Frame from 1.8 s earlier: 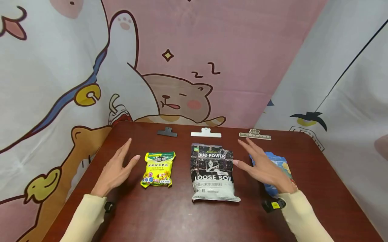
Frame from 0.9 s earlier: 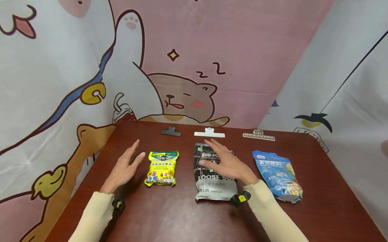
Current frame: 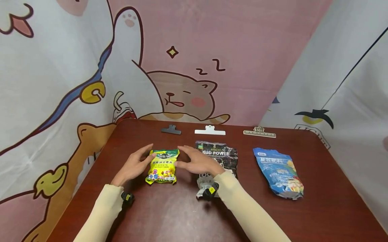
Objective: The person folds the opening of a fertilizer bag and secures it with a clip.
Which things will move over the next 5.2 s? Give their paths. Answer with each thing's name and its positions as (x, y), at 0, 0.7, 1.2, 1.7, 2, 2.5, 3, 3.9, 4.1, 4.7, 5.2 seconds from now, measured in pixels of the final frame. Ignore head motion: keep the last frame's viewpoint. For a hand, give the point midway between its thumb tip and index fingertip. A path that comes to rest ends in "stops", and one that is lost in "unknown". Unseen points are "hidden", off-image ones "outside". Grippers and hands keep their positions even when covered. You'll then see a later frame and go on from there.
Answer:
left hand: (158, 150) (158, 156) (157, 154) (156, 152) (155, 149) (154, 148) (154, 148) (153, 158) stops

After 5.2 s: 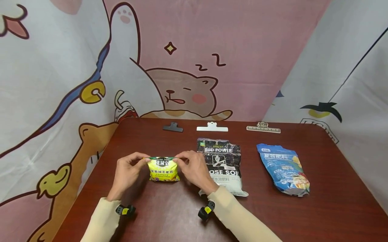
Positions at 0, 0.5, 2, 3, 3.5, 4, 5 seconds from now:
left hand: (153, 159) (155, 156) (155, 160) (157, 159) (163, 161) stops
right hand: (178, 160) (169, 158) (161, 161) (166, 161) (167, 161) (169, 162) (174, 161)

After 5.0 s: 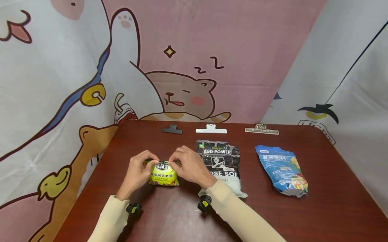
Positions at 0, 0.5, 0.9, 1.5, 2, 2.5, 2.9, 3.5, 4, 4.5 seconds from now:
left hand: (162, 162) (162, 161) (154, 161) stops
right hand: (174, 163) (177, 162) (178, 160) (182, 159) (181, 160) (181, 144) (178, 133) (176, 127) (179, 124) (177, 128)

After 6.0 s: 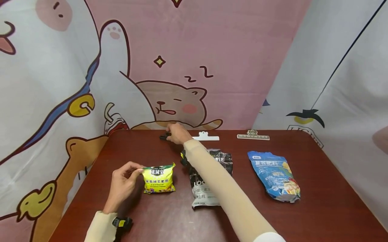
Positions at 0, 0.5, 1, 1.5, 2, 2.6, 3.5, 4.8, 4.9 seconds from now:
black clip: (167, 136) (165, 137) (163, 137) (162, 139) (163, 141) (159, 146) (154, 153) (151, 163) (151, 164)
right hand: (171, 135) (169, 137) (168, 137) (169, 138) (169, 140) (165, 145) (161, 150) (159, 158) (159, 159)

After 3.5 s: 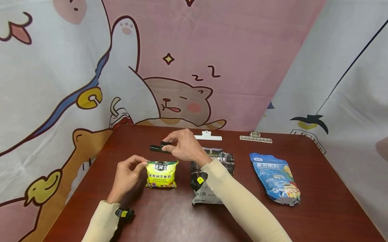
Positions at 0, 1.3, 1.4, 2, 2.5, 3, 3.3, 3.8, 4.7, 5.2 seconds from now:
black clip: (161, 147) (157, 157) (157, 158) (157, 160) (157, 161) (157, 161) (157, 160) (158, 159) stops
right hand: (166, 146) (164, 154) (164, 155) (164, 157) (162, 158) (162, 159) (162, 158) (160, 159) (167, 161) (175, 161)

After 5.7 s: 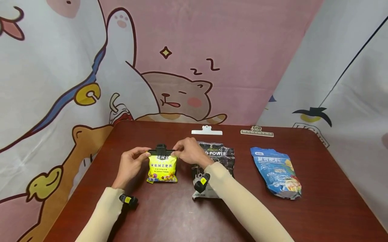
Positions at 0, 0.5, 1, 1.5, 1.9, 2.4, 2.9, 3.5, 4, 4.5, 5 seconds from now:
left hand: (154, 152) (157, 150) (158, 152) (159, 153) (158, 153) (159, 145) (171, 143) (188, 144) (197, 147) stops
right hand: (176, 154) (178, 153) (179, 155) (180, 157) (179, 152) (190, 146) (213, 144) (233, 144) (237, 148) (237, 153) (237, 152)

